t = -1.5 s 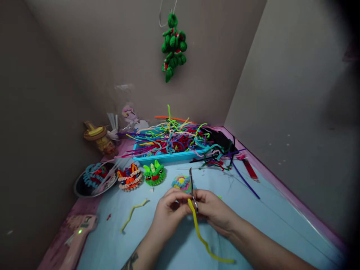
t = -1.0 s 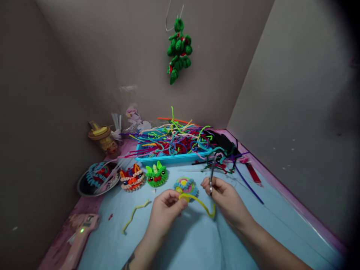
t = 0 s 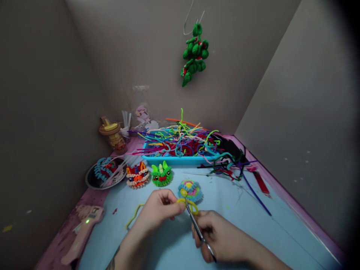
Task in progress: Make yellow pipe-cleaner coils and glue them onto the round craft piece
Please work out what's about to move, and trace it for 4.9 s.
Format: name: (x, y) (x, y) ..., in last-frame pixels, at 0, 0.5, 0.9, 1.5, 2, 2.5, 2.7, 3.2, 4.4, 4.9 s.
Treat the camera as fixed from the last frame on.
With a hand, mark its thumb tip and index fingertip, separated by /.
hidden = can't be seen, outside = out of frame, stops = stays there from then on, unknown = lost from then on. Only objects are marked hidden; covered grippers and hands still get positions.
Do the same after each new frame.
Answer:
small metal scissors: (197, 228) (196, 226) (185, 219) (145, 204) (141, 204) (139, 216) (144, 214) (147, 217) (131, 205) (204, 186)
long yellow pipe cleaner: (192, 204) (194, 201) (185, 195) (157, 180) (153, 189) (156, 199) (157, 189) (162, 191) (145, 211) (165, 195)
small yellow pipe-cleaner coil: hidden hidden hidden hidden hidden hidden hidden hidden (127, 193) (134, 190)
left hand: (188, 205)/(176, 208) (186, 209)/(174, 211) (174, 205)/(163, 207) (137, 195)/(129, 200) (134, 196)/(125, 200) (137, 200)/(128, 202) (140, 203)/(130, 205) (146, 205)/(137, 207) (133, 200)/(124, 203) (141, 194)/(132, 199)
right hand: (201, 259)/(201, 249) (197, 248)/(203, 252) (191, 238)/(193, 247) (151, 217)/(150, 224) (151, 217)/(152, 225) (152, 237)/(153, 238) (172, 246)/(147, 246) (168, 236)/(161, 237) (148, 213)/(146, 226) (197, 195)/(208, 203)

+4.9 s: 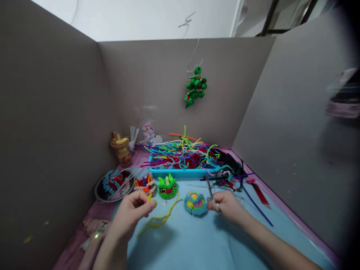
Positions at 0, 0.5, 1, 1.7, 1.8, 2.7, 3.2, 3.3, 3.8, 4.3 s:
small metal scissors: (211, 194) (230, 196) (231, 203) stops
small yellow pipe-cleaner coil: (150, 198) (172, 203) (184, 208) (194, 218) (195, 219) (197, 215) (197, 216) (197, 214) (197, 213) (199, 213)
left hand: (157, 202)/(147, 208) (180, 206)/(169, 211) (192, 211)/(180, 216) (202, 222)/(192, 226) (203, 223)/(193, 226) (205, 219)/(195, 223) (204, 220)/(195, 224) (203, 218)/(195, 222) (202, 215)/(195, 219) (199, 212)/(196, 217)
right hand: (205, 205)/(215, 213) (233, 205)/(232, 194) (233, 197)/(233, 202) (197, 229)/(191, 213) (198, 230)/(192, 216) (202, 219)/(203, 221) (204, 219)/(199, 219) (203, 219)/(199, 217) (201, 216)/(202, 221) (202, 214)/(205, 220)

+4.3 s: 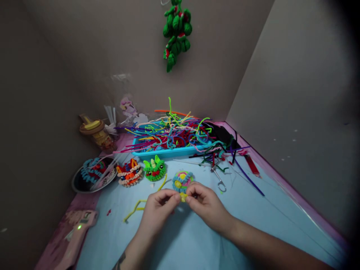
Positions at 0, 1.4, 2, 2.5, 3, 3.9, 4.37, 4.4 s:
left hand: (182, 196)/(181, 200) (182, 197)/(183, 204) (182, 200)/(184, 207) (182, 198)/(184, 203) (180, 201)/(183, 206) stops

